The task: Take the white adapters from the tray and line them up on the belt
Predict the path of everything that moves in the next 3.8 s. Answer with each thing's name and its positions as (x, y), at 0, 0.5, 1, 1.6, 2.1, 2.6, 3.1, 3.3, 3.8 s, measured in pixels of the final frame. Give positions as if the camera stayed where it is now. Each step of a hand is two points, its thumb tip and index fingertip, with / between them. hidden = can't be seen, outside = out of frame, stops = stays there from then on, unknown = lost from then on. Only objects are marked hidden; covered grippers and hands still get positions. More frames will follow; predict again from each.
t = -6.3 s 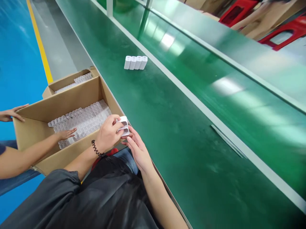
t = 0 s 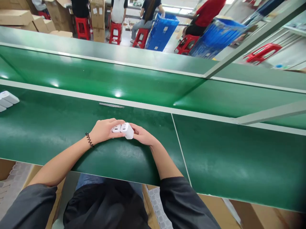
row of four white adapters: (120, 130) (115, 134) (116, 133) (116, 132) (118, 136) (118, 137) (118, 142) (119, 143) (116, 140)
left hand: (124, 134)/(123, 124) (122, 141)/(120, 123) (109, 141)/(116, 124) (115, 142)/(118, 122) (119, 143)/(120, 126) (122, 145)/(121, 131) (122, 142)/(119, 122) (123, 151)/(123, 123) (117, 154)/(117, 130)
right hand: (128, 134)/(123, 125) (122, 140)/(121, 123) (120, 141)/(119, 123) (123, 143)/(123, 120) (129, 143)/(122, 123) (118, 143)/(124, 124) (125, 159)/(127, 140) (131, 150)/(129, 134) (109, 129)/(105, 123)

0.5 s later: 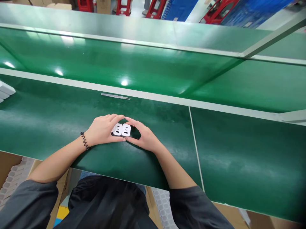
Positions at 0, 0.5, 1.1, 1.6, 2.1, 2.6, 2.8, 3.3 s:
row of four white adapters: (117, 130) (118, 130) (118, 129) (121, 133) (121, 134) (120, 140) (121, 142) (118, 137)
left hand: (124, 138)/(124, 118) (110, 138)/(119, 119) (117, 139)/(120, 117) (121, 141)/(123, 122) (124, 143)/(124, 127) (124, 140)/(122, 117) (125, 151)/(126, 119) (118, 153)/(118, 128)
right hand: (125, 138)/(125, 118) (122, 138)/(122, 119) (125, 140)/(127, 115) (133, 141)/(126, 119) (120, 140)/(128, 119) (127, 159)/(130, 138) (135, 150)/(133, 131) (110, 125)/(106, 118)

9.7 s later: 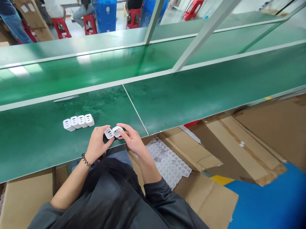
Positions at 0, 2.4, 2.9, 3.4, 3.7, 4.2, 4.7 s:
pair of white adapters: hidden (169, 155) (173, 152) (167, 149) (127, 146) (123, 147) (128, 127)
right hand: (120, 131)/(116, 126) (163, 153)/(165, 154) (173, 149)/(171, 149) (171, 147)/(157, 139) (129, 153)/(131, 140) (126, 153)/(127, 135) (124, 134)/(135, 121)

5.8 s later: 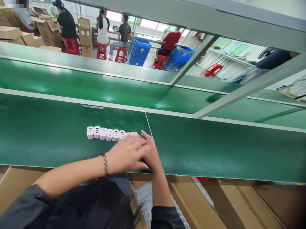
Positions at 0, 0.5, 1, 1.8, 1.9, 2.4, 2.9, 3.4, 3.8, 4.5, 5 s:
pair of white adapters: (131, 135) (131, 138) (131, 138) (125, 137) (126, 138) (133, 140) (134, 139) (131, 140) stops
right hand: (136, 142)/(140, 130) (164, 123)/(165, 115) (140, 120)/(138, 114) (116, 140)/(116, 128) (117, 140)/(116, 128) (128, 143)/(124, 135) (132, 142)/(128, 136) (129, 144)/(126, 136) (135, 148)/(126, 132) (133, 146)/(128, 137) (136, 144)/(127, 133)

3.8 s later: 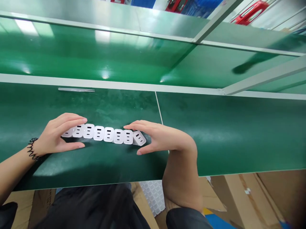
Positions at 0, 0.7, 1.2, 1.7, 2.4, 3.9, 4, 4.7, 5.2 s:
pair of white adapters: (134, 137) (131, 138) (132, 138) (132, 138) (132, 138) (132, 138) (133, 138) (133, 137) (127, 138)
left hand: (84, 140)/(88, 122) (85, 138)/(89, 122) (85, 139)/(88, 123) (87, 139)/(92, 123) (87, 138)/(94, 124) (88, 138)/(94, 124) (88, 138)/(94, 125) (88, 145)/(90, 120) (87, 144)/(90, 119)
right hand: (137, 154)/(125, 128) (135, 148)/(128, 133) (139, 147)/(126, 129) (137, 146)/(126, 132) (137, 146)/(125, 132) (137, 146)/(125, 132) (137, 146)/(125, 133) (126, 146)/(119, 124) (110, 145)/(107, 134)

